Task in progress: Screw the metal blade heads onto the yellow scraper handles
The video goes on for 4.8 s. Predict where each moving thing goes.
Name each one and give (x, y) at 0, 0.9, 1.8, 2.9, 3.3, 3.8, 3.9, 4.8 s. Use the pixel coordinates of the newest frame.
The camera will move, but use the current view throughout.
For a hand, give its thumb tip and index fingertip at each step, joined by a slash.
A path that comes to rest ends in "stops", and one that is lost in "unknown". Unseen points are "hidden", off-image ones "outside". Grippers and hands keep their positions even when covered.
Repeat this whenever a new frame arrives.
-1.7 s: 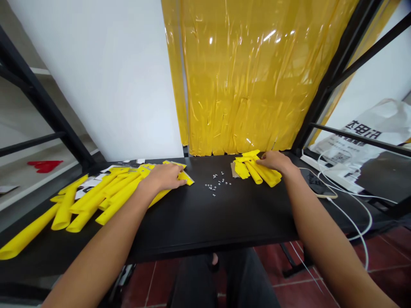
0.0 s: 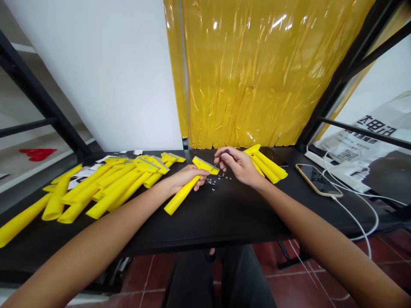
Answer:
left hand: (212, 173)/(204, 177) (212, 176)/(207, 179) (209, 165)/(208, 176) (211, 167)/(209, 175) (210, 168)/(209, 174) (211, 169)/(209, 175) (210, 169)/(209, 175) (210, 168)/(212, 167)
right hand: (222, 155)/(215, 157) (225, 153)/(218, 156) (226, 151)/(219, 153) (229, 148)/(226, 148) (227, 150)/(221, 147) (224, 154)/(218, 149) (223, 156)/(218, 152) (223, 153)/(218, 152)

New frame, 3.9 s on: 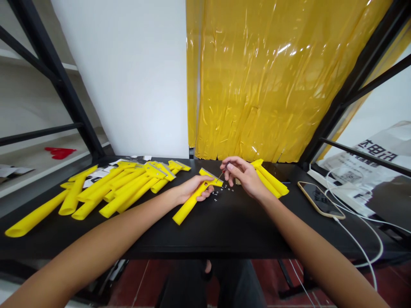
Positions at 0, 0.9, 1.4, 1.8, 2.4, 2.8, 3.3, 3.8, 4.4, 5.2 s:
left hand: (215, 179)/(213, 185) (215, 178)/(217, 178) (214, 179)/(216, 177) (217, 184)/(220, 183) (219, 186)/(220, 185) (216, 182)/(219, 178) (218, 185)/(220, 181) (218, 186)/(219, 183) stops

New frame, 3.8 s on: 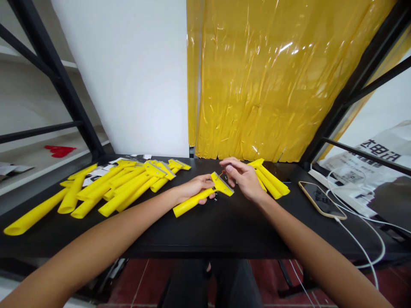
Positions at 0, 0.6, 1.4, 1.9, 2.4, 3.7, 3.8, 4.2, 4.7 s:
yellow scraper handle: (199, 197) (199, 197) (199, 197) (199, 197) (192, 180) (199, 180) (199, 180) (201, 183) (202, 183)
small screwdriver: (225, 170) (225, 169) (226, 170) (225, 168) (248, 164) hidden hidden hidden hidden
left hand: (218, 185)/(219, 182) (218, 184)/(219, 182) (219, 185)/(218, 183) (219, 186)/(218, 183) (210, 169)/(211, 166) (208, 181)/(214, 180) (209, 182)/(215, 181) (212, 185)/(219, 184) (213, 187)/(221, 185)
right hand: (227, 167)/(220, 164) (229, 166)/(221, 161) (230, 165)/(227, 162) (229, 164)/(225, 161) (254, 150)/(248, 148) (245, 180)/(244, 161) (241, 183)/(239, 164) (227, 194)/(221, 168) (224, 197)/(217, 169)

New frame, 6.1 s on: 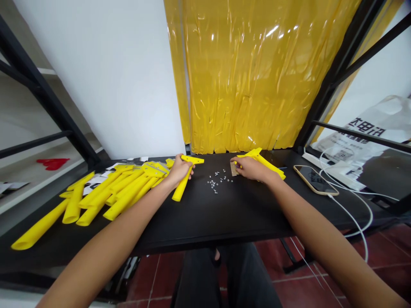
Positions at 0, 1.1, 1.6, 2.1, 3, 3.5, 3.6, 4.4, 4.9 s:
metal scraper blade: hidden hidden hidden hidden (229, 163) (209, 167) (209, 166) (205, 165) (205, 165)
left hand: (194, 164)/(186, 154) (205, 171)/(195, 154) (204, 170)/(198, 152) (205, 167)/(199, 158) (204, 164)/(202, 166) (209, 170)/(208, 167) (210, 171)/(209, 168) (212, 168)/(206, 169) (212, 169)/(206, 169)
right hand: (239, 168)/(231, 163) (234, 166)/(241, 166) (242, 168)/(244, 167) (232, 170)/(238, 168) (232, 167)/(234, 164) (208, 168)/(209, 169) (208, 168)/(209, 168) (207, 172)/(207, 171) (210, 174)/(206, 172)

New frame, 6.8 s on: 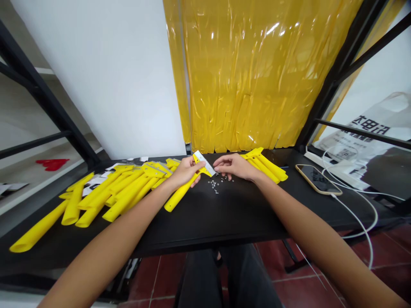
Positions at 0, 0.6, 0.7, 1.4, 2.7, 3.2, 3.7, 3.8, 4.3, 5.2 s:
yellow plastic clamp plate: hidden hidden hidden hidden hidden (243, 168) (225, 158) (220, 161) (213, 166) (208, 167)
left hand: (208, 163)/(203, 167) (210, 160)/(204, 167) (210, 160)/(204, 167) (210, 164)/(205, 168) (209, 164)/(202, 169) (209, 167)/(204, 171) (209, 169)/(205, 171) (208, 169)/(205, 170) (207, 169)/(205, 170) (210, 172)/(212, 174)
right hand: (215, 170)/(215, 168) (211, 171)/(212, 172) (210, 171)/(210, 171) (210, 171)/(209, 166) (241, 165)/(247, 164) (245, 176)/(247, 172) (223, 156)/(223, 156) (218, 160)/(216, 158) (210, 168)/(207, 162) (210, 174)/(204, 162)

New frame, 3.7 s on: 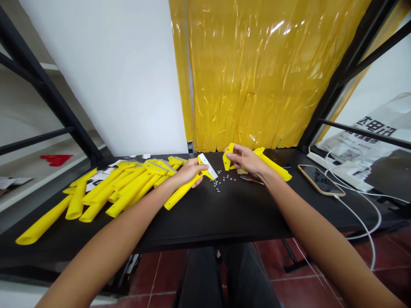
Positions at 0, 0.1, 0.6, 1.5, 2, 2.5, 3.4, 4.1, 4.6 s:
yellow scraper handle: (186, 186) (187, 186) (187, 186) (191, 183) (190, 183) (191, 183) (187, 184) (188, 185) (203, 174)
yellow plastic clamp plate: (228, 157) (222, 159) (215, 165) (210, 166) (209, 166) (210, 167) (205, 167) (208, 173) (223, 155)
left hand: (211, 167)/(207, 170) (210, 167)/(207, 169) (210, 167)/(207, 169) (213, 170)/(214, 172) (212, 170)/(212, 174) (213, 169)/(211, 173) (208, 169)/(205, 173) (210, 174)/(205, 178) (229, 158)/(226, 159)
right hand: (225, 154)/(225, 154) (221, 158)/(219, 156) (213, 166)/(210, 160) (212, 172)/(206, 160) (210, 171)/(207, 166) (212, 165)/(209, 165) (230, 175)/(226, 175) (225, 171)/(224, 172) (224, 152)/(221, 152)

